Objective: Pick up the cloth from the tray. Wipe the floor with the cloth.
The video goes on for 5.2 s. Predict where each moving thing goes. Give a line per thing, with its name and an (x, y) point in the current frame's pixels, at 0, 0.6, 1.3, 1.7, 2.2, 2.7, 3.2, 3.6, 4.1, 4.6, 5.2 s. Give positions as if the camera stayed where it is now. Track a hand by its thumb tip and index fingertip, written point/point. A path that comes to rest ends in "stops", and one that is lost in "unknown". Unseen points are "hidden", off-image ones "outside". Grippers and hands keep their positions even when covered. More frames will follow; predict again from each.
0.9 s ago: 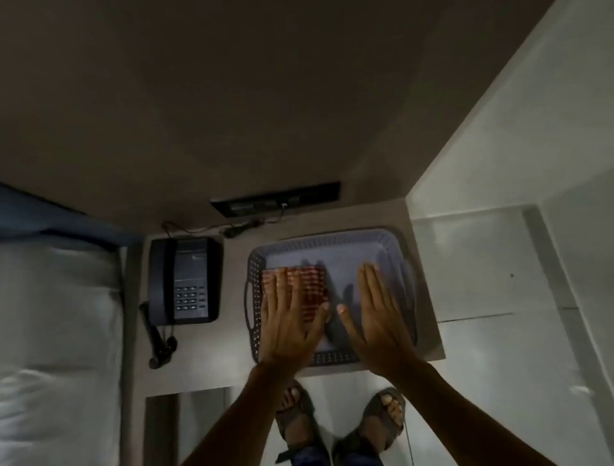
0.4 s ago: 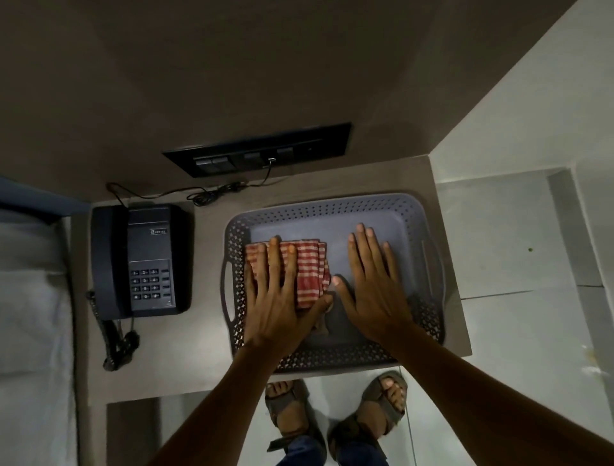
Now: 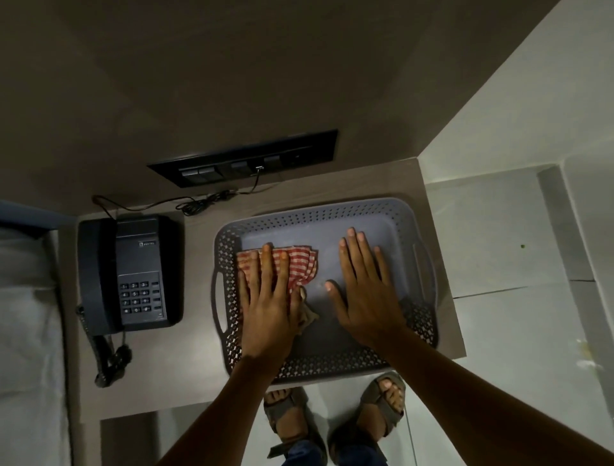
red and white checkered cloth: (278, 277) (372, 284) outside (599, 371) (577, 365) (576, 358) (580, 366) (579, 374) (575, 363) (578, 374) (565, 382)
left hand: (298, 289)/(281, 255) (378, 298)/(368, 268) outside (603, 378)/(593, 364) (585, 384)/(586, 367) (576, 372)/(580, 359) (595, 385)/(590, 366) (584, 395)/(596, 383) (591, 373)/(586, 357) (580, 393)/(587, 383) (568, 408)/(580, 394)
right hand: (330, 278)/(347, 240) (441, 311)/(475, 258) outside (588, 435)/(606, 418) (555, 414)/(585, 407) (564, 417)/(594, 411) (561, 416)/(596, 416) (567, 417)/(595, 416) (562, 416)/(594, 415) (559, 418)/(601, 422) (567, 430)/(602, 423)

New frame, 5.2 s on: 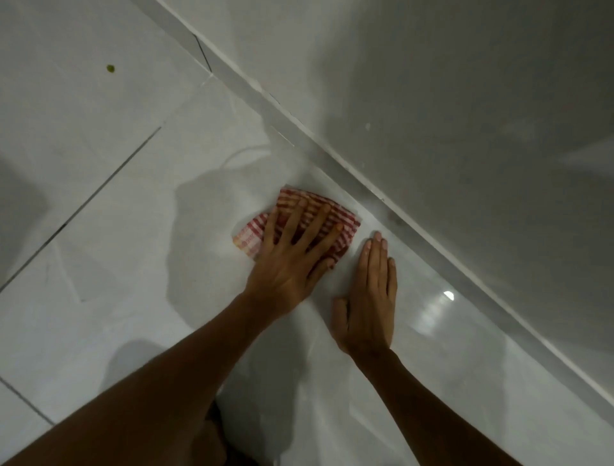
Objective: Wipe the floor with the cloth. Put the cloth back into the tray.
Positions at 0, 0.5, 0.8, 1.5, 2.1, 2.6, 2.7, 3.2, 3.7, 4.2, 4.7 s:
red and white checkered cloth: (299, 226) (255, 170) (273, 180) (270, 172) (241, 148) (313, 225) (299, 249) hidden hidden hidden hidden
left hand: (326, 259)/(329, 227) (292, 170)/(275, 143) (305, 195)/(298, 158) (302, 178)/(284, 143) (270, 145)/(250, 113) (314, 255)/(343, 224) (304, 274)/(333, 233) unknown
right hand: (342, 291)/(374, 244) (341, 293)/(375, 244) (339, 290)/(373, 245) (330, 290)/(364, 246) (330, 289)/(365, 244) (323, 313)/(359, 270) (333, 326)/(367, 282) unknown

